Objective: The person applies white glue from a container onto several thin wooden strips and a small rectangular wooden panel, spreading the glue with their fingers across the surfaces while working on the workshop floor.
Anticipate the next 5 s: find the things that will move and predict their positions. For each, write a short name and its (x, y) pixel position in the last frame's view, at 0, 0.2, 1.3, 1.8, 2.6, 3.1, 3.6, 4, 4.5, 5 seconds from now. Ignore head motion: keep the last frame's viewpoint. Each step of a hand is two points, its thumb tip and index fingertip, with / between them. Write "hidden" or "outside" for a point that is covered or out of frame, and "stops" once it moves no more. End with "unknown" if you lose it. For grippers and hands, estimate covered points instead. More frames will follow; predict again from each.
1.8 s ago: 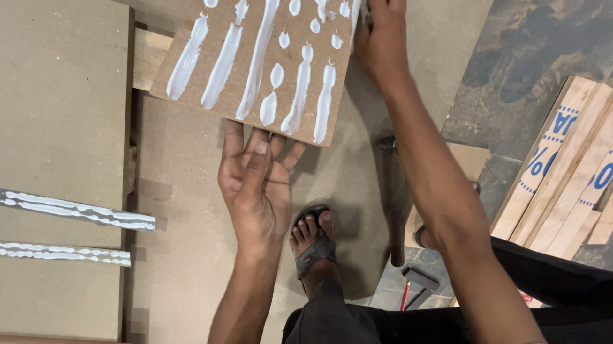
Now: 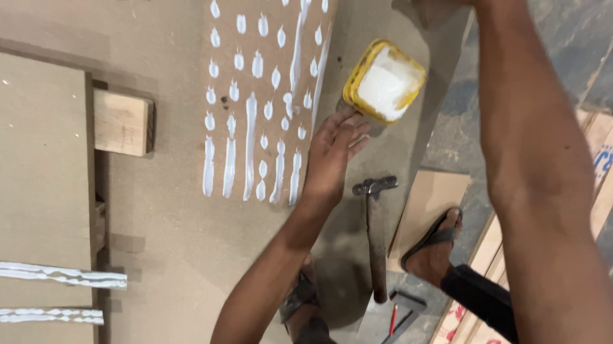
glue-dotted wooden panel: (268, 86) (268, 86) (268, 86) (268, 86) (276, 62) (285, 56) (267, 100) (259, 109) (240, 125) (260, 158)
yellow glue container: (385, 81) (385, 81) hidden (427, 121) (427, 133) stops
small square brown board: hidden (421, 10) (430, 109) (458, 110) (461, 130) stops
left hand: (349, 123)/(353, 110) (346, 121)/(351, 109) (396, 118)/(387, 98) (361, 164)/(353, 123) (212, 164)/(204, 146) (238, 179)/(241, 171) (244, 183)/(274, 173) (245, 192)/(278, 176) (188, 197)/(159, 168) (238, 76)/(234, 64)

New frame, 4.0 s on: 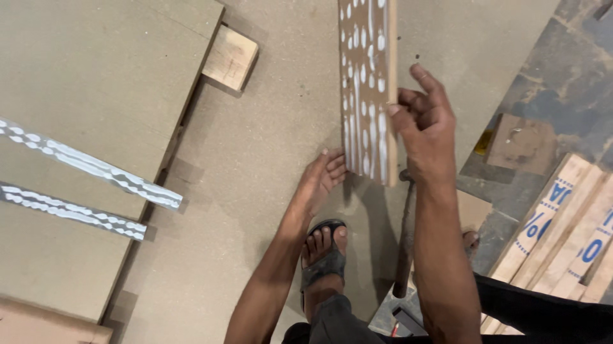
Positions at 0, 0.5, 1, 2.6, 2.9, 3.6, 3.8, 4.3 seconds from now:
glue-dotted wooden panel: (368, 76) (360, 78) (357, 116) (352, 55) (354, 56) (358, 58) (368, 63) (368, 63)
wooden-handled hammer: (406, 234) (406, 234) (406, 234) (406, 234) (424, 199) (449, 118) (460, 121) (460, 121)
left hand: (325, 148)/(346, 149) (332, 106)/(321, 74) (366, 43)/(368, 32) (419, 54)/(414, 33) unknown
right hand: (391, 105)/(415, 68) (367, 105)/(390, 67) (359, 108)/(372, 70) (433, 136)/(436, 120) (419, 181)/(455, 163) (454, 90)/(491, 56) (427, 68)/(448, 27) (274, 52)/(266, 17)

